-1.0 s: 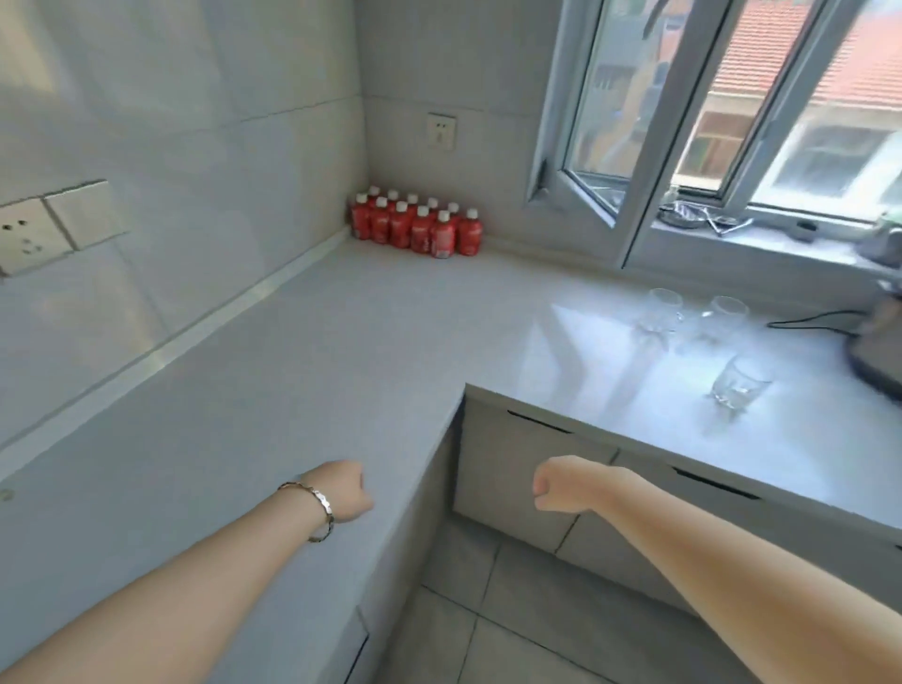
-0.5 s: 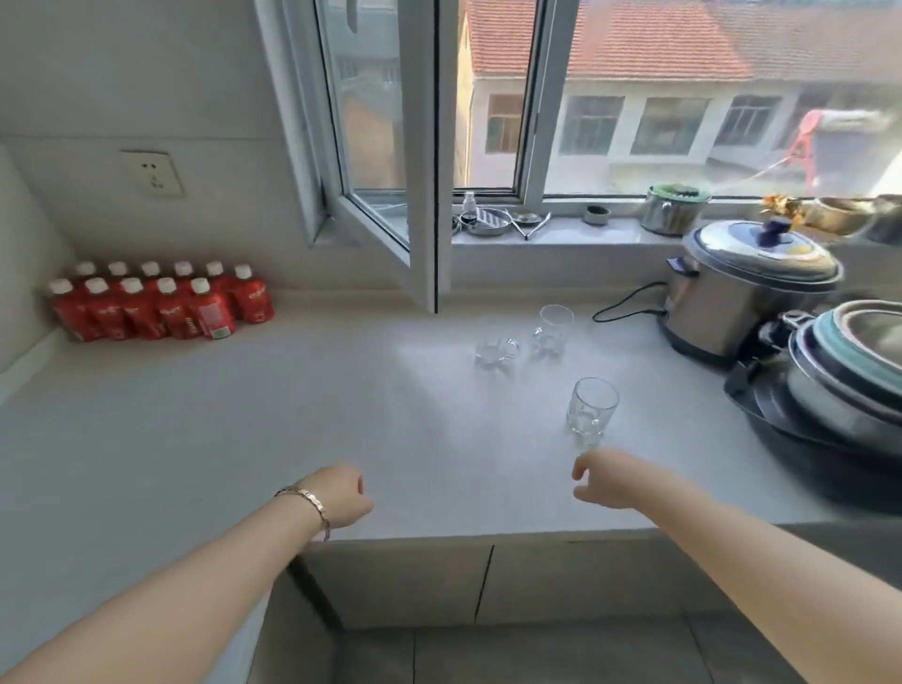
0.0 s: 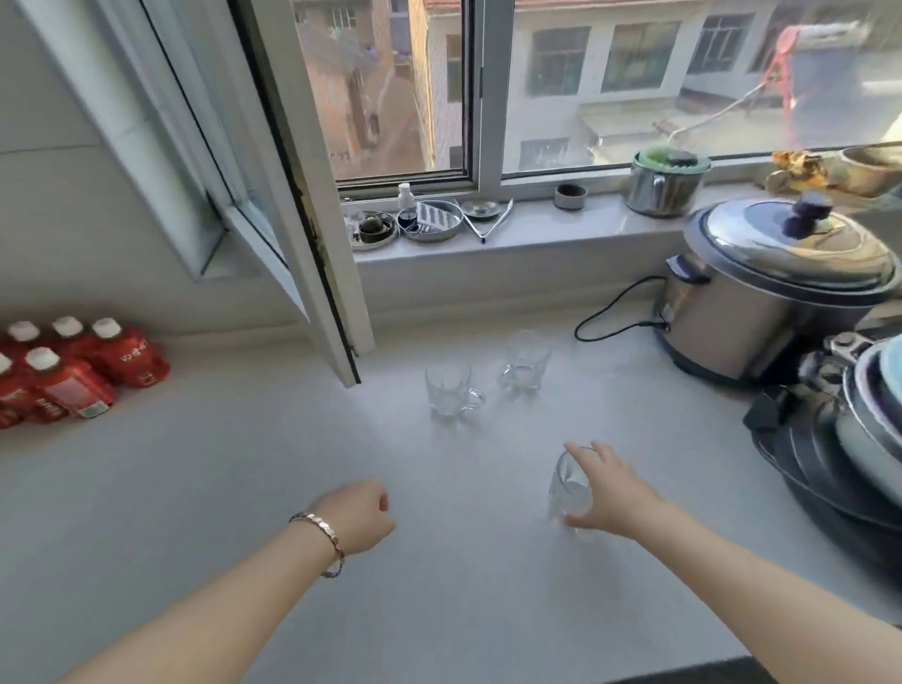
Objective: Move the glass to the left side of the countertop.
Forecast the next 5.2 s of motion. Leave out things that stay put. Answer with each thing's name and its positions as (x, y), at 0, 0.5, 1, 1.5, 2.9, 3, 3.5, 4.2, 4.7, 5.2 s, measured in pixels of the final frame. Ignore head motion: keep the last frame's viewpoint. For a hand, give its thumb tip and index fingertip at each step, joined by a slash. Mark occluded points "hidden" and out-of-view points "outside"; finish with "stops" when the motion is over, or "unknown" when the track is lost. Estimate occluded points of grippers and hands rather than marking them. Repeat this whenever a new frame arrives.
clear glass mug: (572, 484) (568, 417) (551, 402) (416, 540) hidden hidden hidden hidden hidden hidden
clear glass mug: (450, 389) (448, 382) (457, 396) outside hidden hidden hidden hidden hidden hidden
left hand: (386, 513)/(382, 510) (475, 390)/(424, 370) (485, 391)/(446, 362) outside/(245, 644) unknown
right hand: (563, 517)/(565, 440) (566, 431)/(549, 384) (551, 415)/(527, 371) (430, 575)/(359, 522) unknown

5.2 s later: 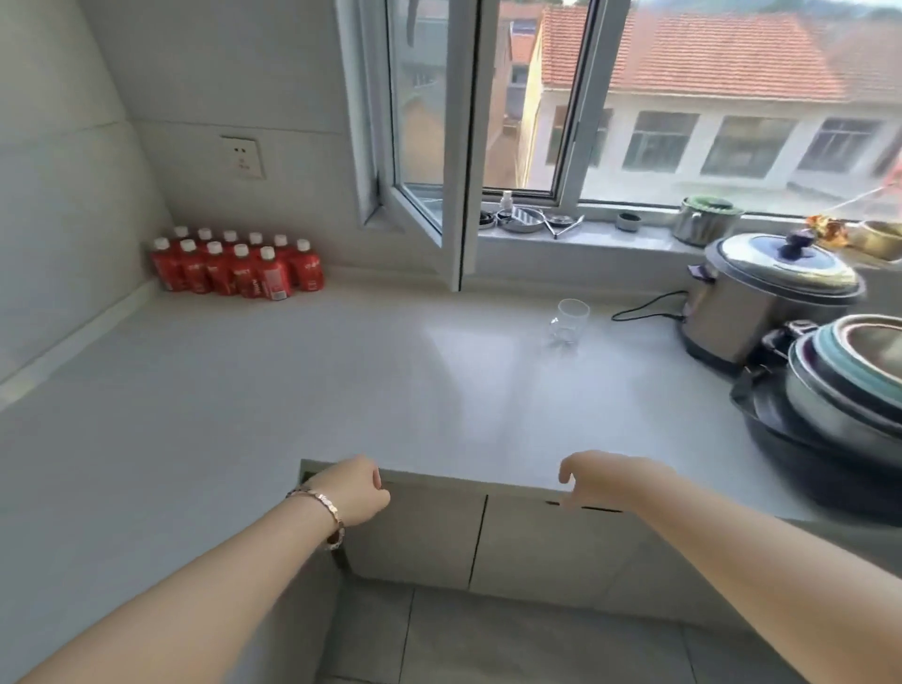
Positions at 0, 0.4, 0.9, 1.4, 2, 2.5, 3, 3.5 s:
clear glass mug: (569, 323) (569, 323) (576, 319) (562, 324) (431, 405) outside outside outside
left hand: (381, 490)/(379, 494) (465, 375)/(463, 382) (493, 339)/(491, 340) (481, 354)/(480, 355) (378, 500)/(385, 500) outside unknown
right hand: (564, 493)/(569, 478) (606, 406)/(611, 399) (577, 304)/(592, 298) (558, 310)/(573, 295) (455, 406)/(411, 379) outside outside unknown

